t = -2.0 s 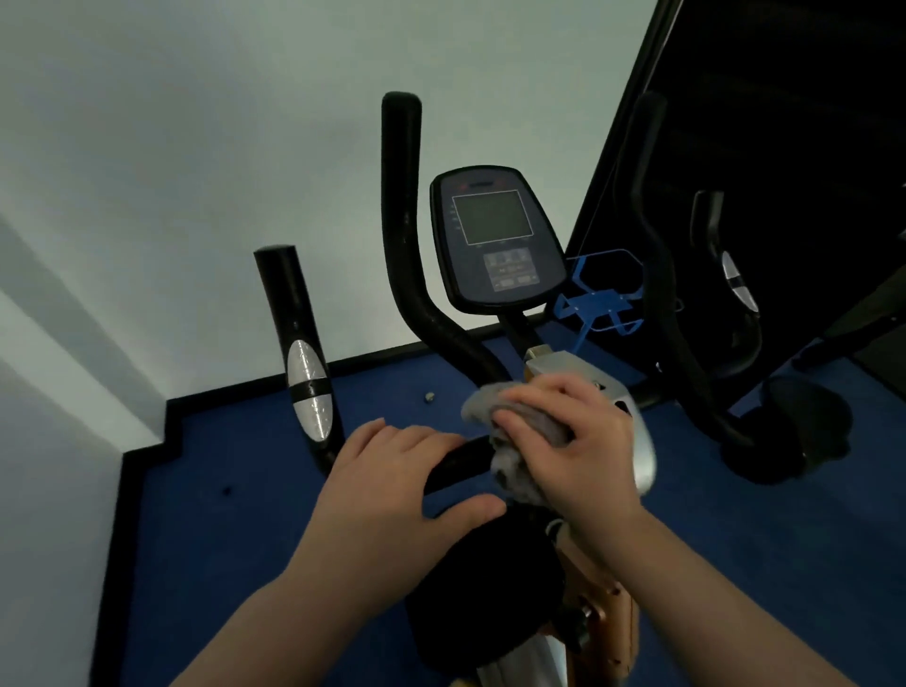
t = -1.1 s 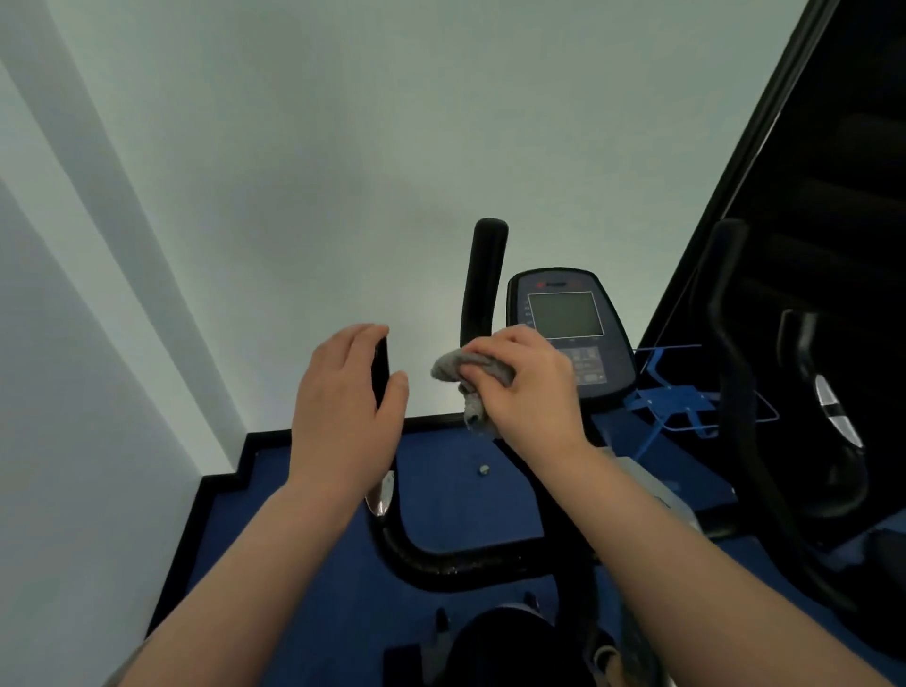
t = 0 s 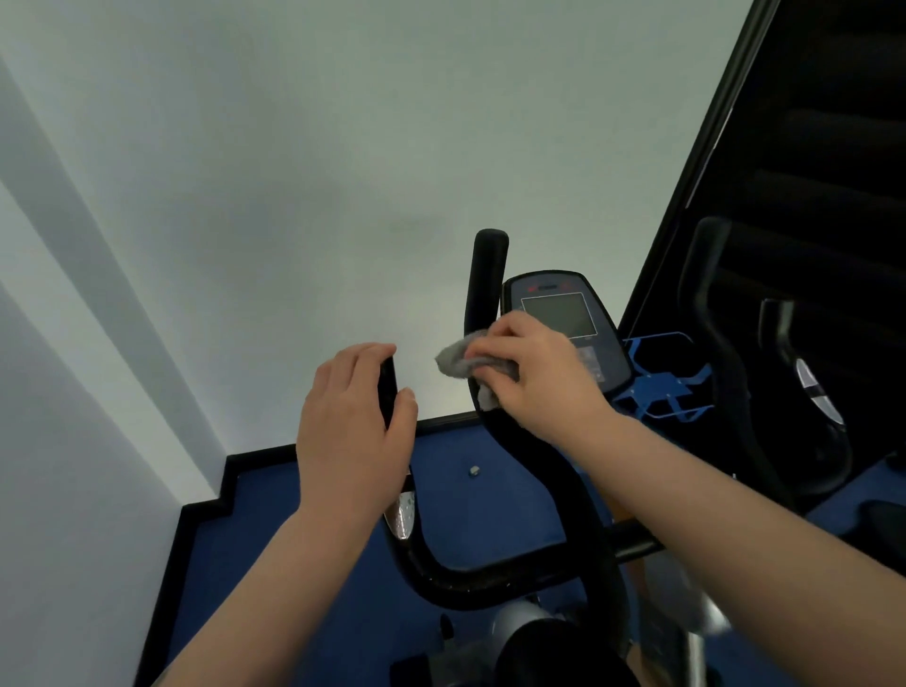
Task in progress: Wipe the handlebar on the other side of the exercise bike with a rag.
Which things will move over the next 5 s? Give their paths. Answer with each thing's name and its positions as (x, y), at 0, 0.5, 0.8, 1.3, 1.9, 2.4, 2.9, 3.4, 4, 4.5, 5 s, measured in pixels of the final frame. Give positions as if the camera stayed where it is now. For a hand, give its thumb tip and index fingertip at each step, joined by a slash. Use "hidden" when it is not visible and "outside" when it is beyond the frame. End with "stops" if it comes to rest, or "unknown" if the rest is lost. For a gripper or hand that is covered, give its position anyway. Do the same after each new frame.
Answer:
gray rag: (471, 364) (497, 390) (487, 252) (501, 299) (509, 333) (482, 395) (498, 447) (601, 558) (624, 511) (629, 543) (660, 512)
left hand: (403, 387)/(393, 346) (403, 386)/(394, 348) (396, 367)/(393, 350) (396, 369)/(395, 351) (395, 370)/(392, 351) (399, 385)/(389, 344) (514, 530)/(518, 491) (539, 580)/(543, 536) (544, 580)/(558, 554) (544, 580)/(559, 558) (535, 577)/(543, 549)
right hand: (473, 367)/(463, 357) (502, 392)/(492, 377) (491, 215)/(473, 200) (509, 269)/(499, 280) (498, 300)/(495, 296) (479, 387)/(465, 383) (511, 442)/(490, 444) (610, 566)/(589, 548) (639, 514)/(621, 487) (640, 540)/(629, 506) (667, 474)/(652, 454)

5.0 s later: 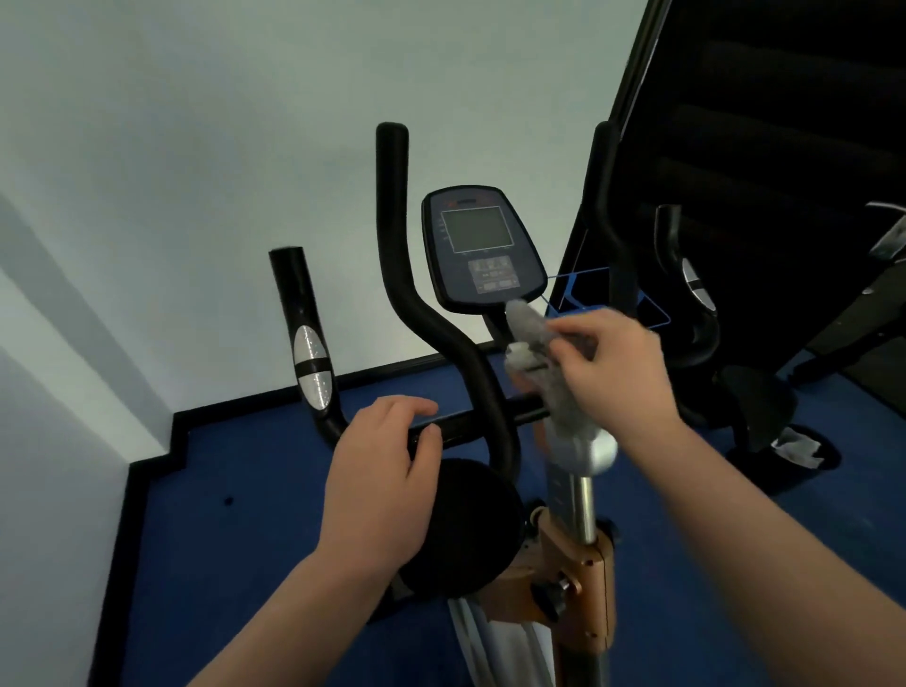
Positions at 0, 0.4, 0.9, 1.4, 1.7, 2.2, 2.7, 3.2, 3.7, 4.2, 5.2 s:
gray rag: (546, 371) (451, 432) (398, 441) (363, 439) (336, 418) (282, 344) (287, 314) (283, 325) (298, 376) (385, 439) (323, 304)
left hand: (434, 421)/(444, 403) (319, 383)/(327, 356) (321, 392)/(327, 359) (306, 371)/(321, 341) (277, 322)/(299, 294) (265, 285)/(297, 247) (252, 268)/(285, 239) (245, 264)/(274, 243) (284, 326)/(320, 305) (297, 339)/(329, 317) (302, 383)/(292, 332)
right hand: (552, 338)/(541, 324) (463, 425)/(443, 418) (404, 445)/(386, 431) (339, 439)/(348, 427) (315, 393)/(353, 428) (286, 347)/(296, 296) (289, 282)/(313, 272) (285, 302)/(307, 288) (293, 353)/(326, 317) (376, 441)/(370, 417) (306, 267)/(295, 256)

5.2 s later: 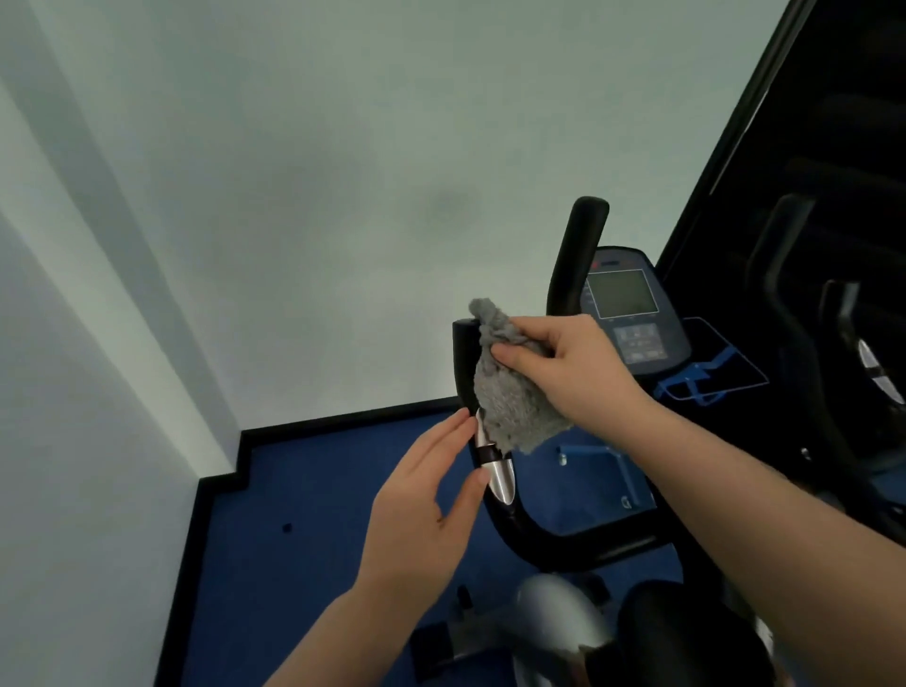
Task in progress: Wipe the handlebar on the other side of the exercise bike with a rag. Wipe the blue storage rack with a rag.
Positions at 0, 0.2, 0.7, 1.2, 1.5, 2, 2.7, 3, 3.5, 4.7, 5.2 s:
gray rag: (510, 385) (498, 386) (565, 551) (620, 526) (563, 400) (488, 363) (462, 340) (483, 369) (508, 501) hidden hidden
left hand: (488, 472)/(480, 414) (482, 468)/(478, 413) (468, 471)/(471, 421) (461, 462)/(470, 417) (460, 458)/(479, 412) (457, 449)/(480, 411) (429, 328)/(466, 314) (443, 362)/(474, 318) (457, 466)/(493, 411) unknown
right hand: (495, 345)/(480, 330) (494, 341)/(480, 346) (537, 517)/(567, 545) (623, 500)/(619, 509) (539, 374)/(531, 346) (486, 323)/(459, 301) (450, 333)/(490, 312) (455, 405)/(499, 381) (494, 544)/(541, 512) unknown

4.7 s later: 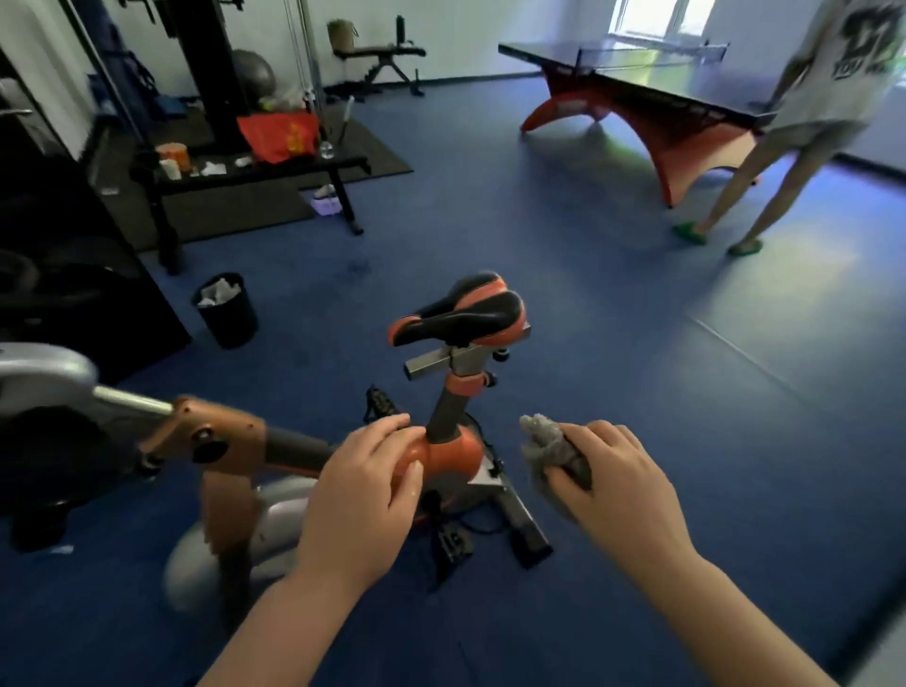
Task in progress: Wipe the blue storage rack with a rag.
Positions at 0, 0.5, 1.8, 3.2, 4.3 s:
gray rag: (549, 453) (611, 318) (513, 170) (208, 158) outside
left hand: (415, 461)/(422, 427) (508, 325)/(503, 305) (482, 193)/(468, 189) (199, 191)/(182, 194) outside
right hand: (549, 466)/(546, 437) (611, 323)/(603, 310) (517, 170)/(510, 169) (209, 159)/(210, 158) outside

